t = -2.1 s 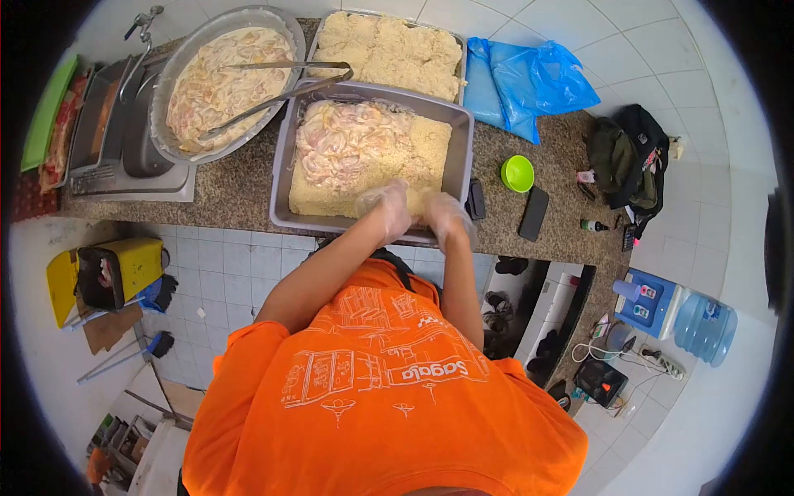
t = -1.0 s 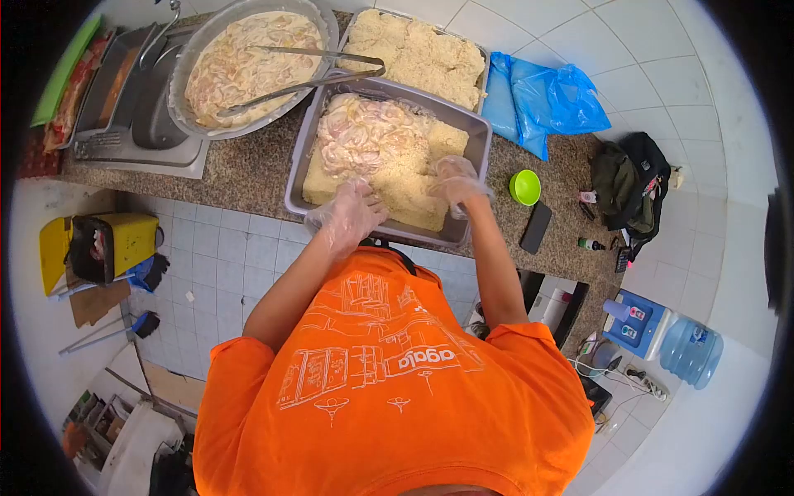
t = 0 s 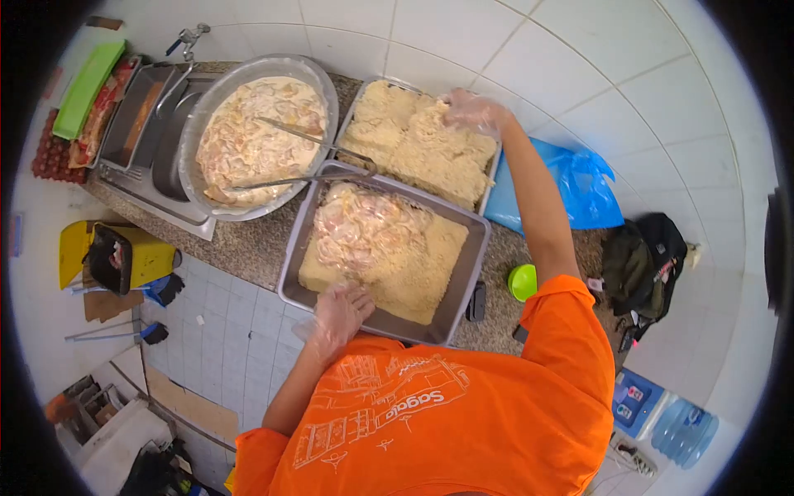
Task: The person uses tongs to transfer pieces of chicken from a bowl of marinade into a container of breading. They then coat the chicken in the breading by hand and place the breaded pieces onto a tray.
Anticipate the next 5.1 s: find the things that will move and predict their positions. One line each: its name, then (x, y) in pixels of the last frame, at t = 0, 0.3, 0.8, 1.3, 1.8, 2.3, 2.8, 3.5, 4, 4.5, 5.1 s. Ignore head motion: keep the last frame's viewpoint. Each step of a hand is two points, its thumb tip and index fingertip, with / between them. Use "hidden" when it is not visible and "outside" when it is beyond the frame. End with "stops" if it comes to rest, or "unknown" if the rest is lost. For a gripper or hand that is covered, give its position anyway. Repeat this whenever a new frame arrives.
breaded chicken piece: (429, 120) (373, 101) stops
breaded chicken piece: hidden hidden hidden hidden (427, 239) (436, 250) (407, 283) (415, 295) (421, 268) (419, 282) (416, 298)
left hand: (341, 280)/(359, 280) (335, 281)/(353, 278) (333, 280)/(352, 276) (330, 278)/(350, 280) (339, 274)/(353, 278) (337, 274)/(352, 276) (348, 274)/(356, 276) (405, 277)/(422, 280) (358, 279)/(374, 280) (354, 278)/(369, 278) (409, 277)/(429, 285)
right hand: (441, 119)/(442, 100) (370, 91)/(371, 85) (356, 98)/(362, 73) (444, 242)/(449, 235) (427, 240)/(423, 236) (429, 253)/(436, 247) (426, 278)/(433, 265) (429, 294)/(428, 294) (425, 261)/(430, 264) (419, 287)/(425, 269) (425, 292)/(425, 292)

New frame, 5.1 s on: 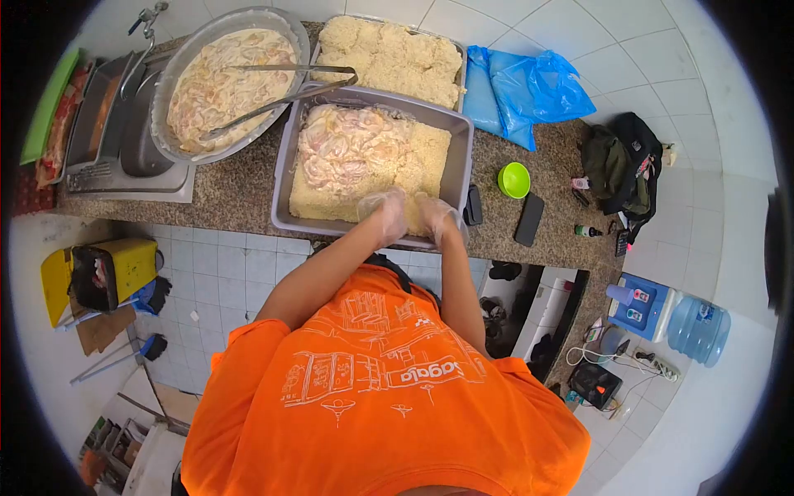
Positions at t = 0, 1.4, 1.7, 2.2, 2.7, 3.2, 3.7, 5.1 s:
breaded chicken piece: (413, 208) (417, 164) (409, 83) (367, 36) stops
breaded chicken piece: hidden hidden hidden hidden hidden (374, 192) (362, 187) (416, 181)
left hand: (403, 183)/(424, 189) (352, 185)/(368, 196) (346, 187)/(365, 197) (343, 193)/(366, 198) (321, 191)/(344, 195) (316, 188)/(335, 194) (313, 188)/(332, 193) (408, 171)/(422, 172)
right hand: (421, 197)/(420, 201) (426, 166)/(424, 146) (416, 66)/(419, 51) (354, 27)/(360, 22) (405, 94)/(412, 68) (383, 176)/(380, 174) (373, 177)/(381, 175) (433, 183)/(432, 186)

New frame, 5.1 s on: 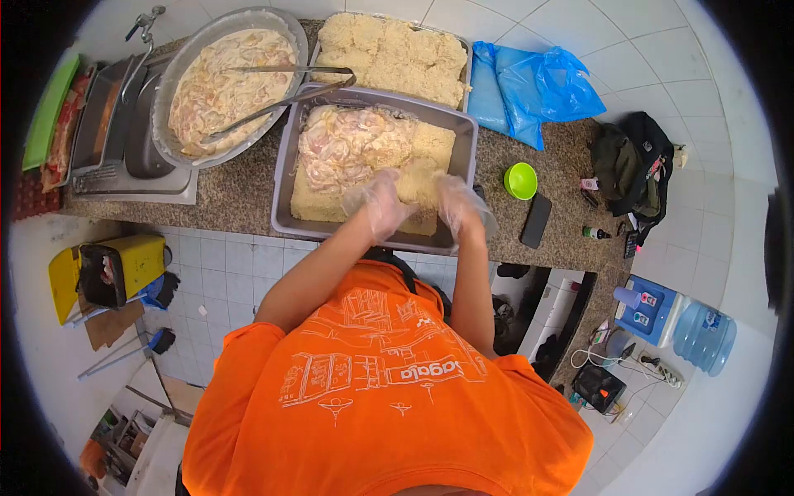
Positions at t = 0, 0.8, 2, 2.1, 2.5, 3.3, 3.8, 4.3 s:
breaded chicken piece: (418, 184) (412, 181) (408, 179) (413, 177) (425, 169) (418, 154) (394, 36) (392, 39)
left hand: (408, 174)/(424, 175) (357, 192)/(373, 199) (370, 180)/(386, 183) (368, 186)/(383, 188) (355, 192)/(371, 198) (353, 193)/(372, 199) (346, 196)/(366, 199) (343, 197)/(366, 195)
right hand: (435, 185)/(435, 188) (423, 182)/(422, 175) (409, 158)/(409, 167) (411, 156)/(412, 163) (430, 143)/(431, 141) (432, 147)/(430, 124) (393, 22)/(399, 14) (372, 33)/(382, 13)

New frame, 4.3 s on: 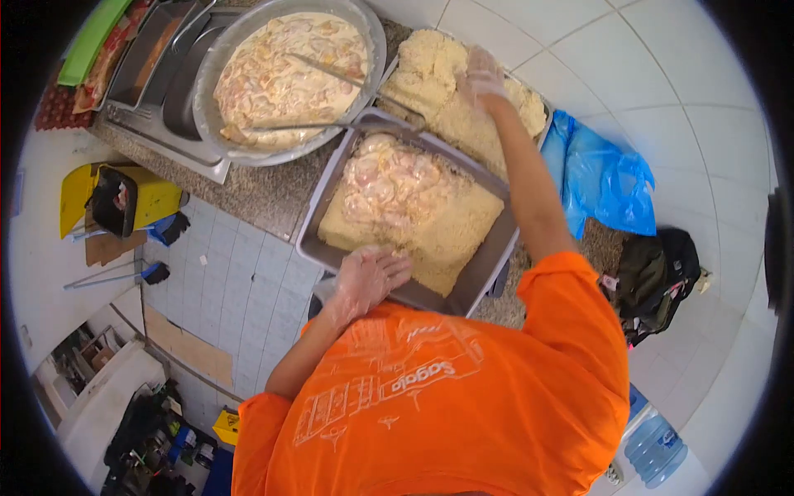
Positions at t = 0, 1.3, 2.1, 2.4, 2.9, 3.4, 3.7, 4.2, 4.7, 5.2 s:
breaded chicken piece: hidden (415, 227) (421, 269) (438, 256) (452, 240) (450, 241) (437, 261) (441, 229) (463, 233) (474, 219)
left hand: (374, 246)/(397, 247) (345, 231)/(358, 228) (416, 240)/(431, 244) (429, 238)/(444, 240) (377, 239)/(394, 244) (393, 240)/(405, 242) (436, 241)/(452, 248) (408, 235)/(418, 237) (388, 243)/(398, 244) (378, 243)/(391, 246)
right hand: (458, 66)/(475, 46) (431, 214)/(434, 210) (438, 263)/(442, 262) (453, 264)/(454, 266) (456, 234)/(455, 230) (447, 246)/(459, 237) (444, 247)/(451, 244) (447, 233)/(453, 226) (463, 227)/(472, 224) (490, 224)/(495, 194)

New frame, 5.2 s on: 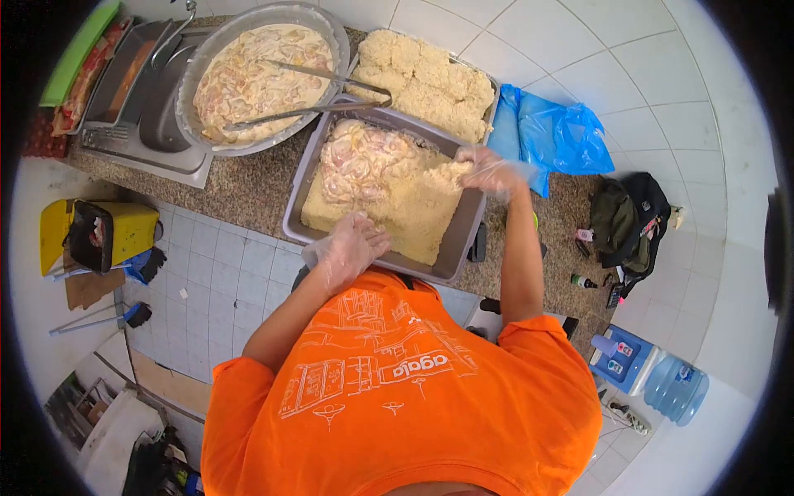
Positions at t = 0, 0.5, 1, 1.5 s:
breaded chicken piece: (445, 177) (455, 82) stops
left hand: (361, 212)/(372, 220) (354, 213)/(369, 217) (344, 213)/(362, 215) (324, 203)/(335, 209)
right hand: (461, 178)/(460, 155) (457, 71)/(455, 68) (435, 74)/(446, 57) (396, 200)/(406, 193)

